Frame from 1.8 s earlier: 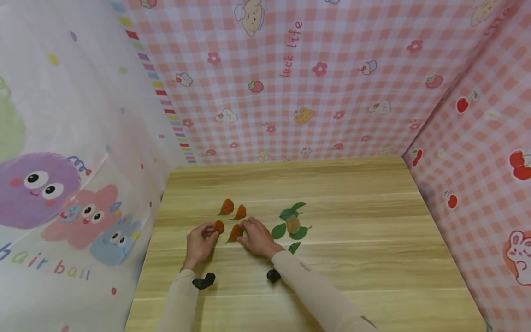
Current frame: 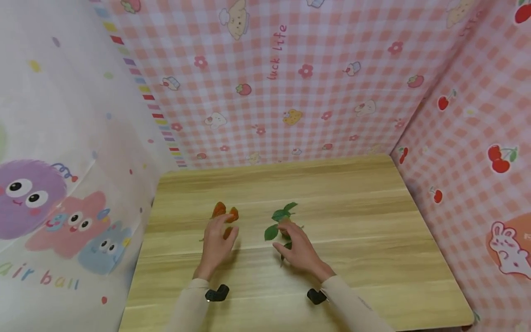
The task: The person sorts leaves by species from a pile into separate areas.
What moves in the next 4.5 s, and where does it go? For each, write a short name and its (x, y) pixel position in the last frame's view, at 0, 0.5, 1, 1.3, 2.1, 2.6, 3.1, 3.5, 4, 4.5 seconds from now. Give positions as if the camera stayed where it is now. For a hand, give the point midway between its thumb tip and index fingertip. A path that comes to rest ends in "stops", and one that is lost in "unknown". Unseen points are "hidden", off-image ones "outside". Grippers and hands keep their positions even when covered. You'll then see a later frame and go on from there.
narrow green leaf: (287, 248) (287, 248) (287, 248) (286, 249) (284, 248) (288, 245) (299, 229) (308, 219) (318, 209) (327, 206)
left hand: (236, 219) (264, 233) (270, 233) (271, 232) (271, 238) stops
right hand: (274, 232) (291, 230) (291, 236) (287, 240) (286, 246) (291, 244) (301, 230) (308, 220) (316, 212) (324, 208)

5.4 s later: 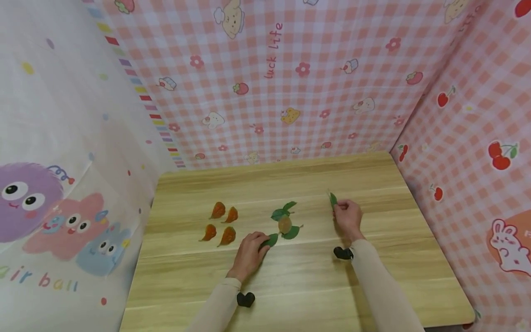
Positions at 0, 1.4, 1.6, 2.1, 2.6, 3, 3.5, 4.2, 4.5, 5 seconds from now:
oval green leaf: (271, 240) (272, 240) (272, 240) (271, 240) (269, 240) (269, 239) (270, 238) (271, 237) (271, 237) (271, 228)

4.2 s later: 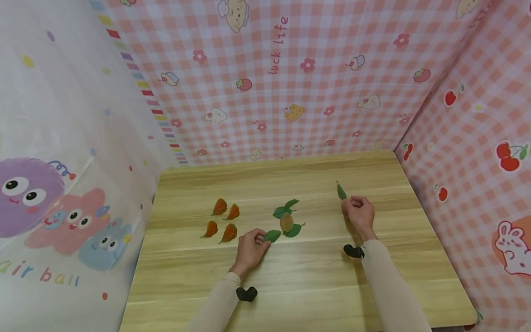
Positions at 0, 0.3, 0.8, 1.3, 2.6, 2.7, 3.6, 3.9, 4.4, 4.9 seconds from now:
oval green leaf: (272, 235) (272, 235) (272, 226) (279, 220) (310, 205) (311, 205) (321, 204) (319, 200) (323, 196) (324, 196)
left hand: (268, 235) (268, 235) (269, 229) (275, 224) (305, 210) (306, 209) (315, 205) (315, 204) (323, 205) (325, 206)

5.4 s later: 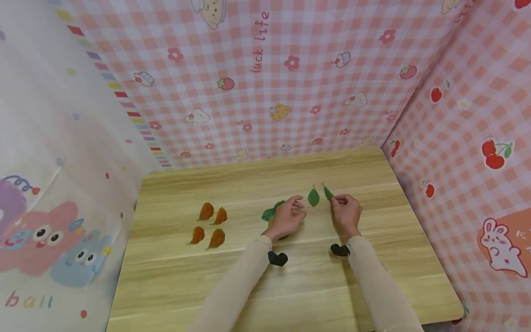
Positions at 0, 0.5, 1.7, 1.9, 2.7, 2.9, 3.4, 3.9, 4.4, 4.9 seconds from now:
orange leaf: (274, 225) (274, 225) (275, 225) (276, 225) (275, 224) (274, 224) (271, 223) (258, 230) (224, 249) (193, 259)
left hand: (301, 202) (267, 211) (276, 230) (276, 230) (275, 226) (274, 225) (269, 223) (254, 228) (217, 243) (191, 257)
right hand: (329, 197) (329, 198) (329, 199) (329, 200) (294, 224) (285, 232) (281, 234) stops

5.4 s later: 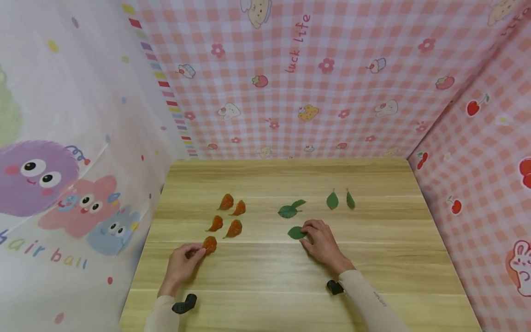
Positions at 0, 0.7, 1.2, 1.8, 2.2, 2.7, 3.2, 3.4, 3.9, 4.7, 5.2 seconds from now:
broad green leaf: (296, 232) (296, 233) (297, 232) (297, 233) (297, 233) (298, 233) (299, 234) (299, 234) (300, 233) (308, 222) (323, 218)
dark green leaf: (287, 212) (287, 212) (287, 212) (287, 212) (287, 212) (287, 212) (287, 212) (289, 212) (291, 215) (287, 221) (287, 224)
left hand: (207, 245) (207, 243) (207, 244) (205, 243) (198, 224) (263, 216) (281, 206) (283, 207) (283, 213) (280, 218) (279, 221)
right hand: (298, 233) (298, 232) (300, 232) (301, 232) (301, 232) (302, 232) (305, 231) (306, 231) (306, 231) (313, 225) (327, 222)

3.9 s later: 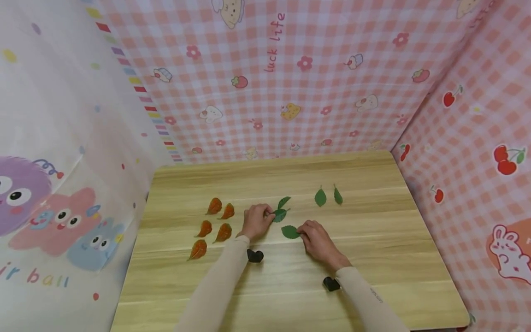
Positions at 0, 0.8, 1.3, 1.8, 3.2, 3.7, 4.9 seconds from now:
broad green leaf: (290, 231) (297, 220) (311, 216) (331, 215) (345, 216) (344, 219) (343, 224)
right hand: (296, 230) (302, 223) (316, 220) (334, 219) (345, 221) (351, 219) (342, 218)

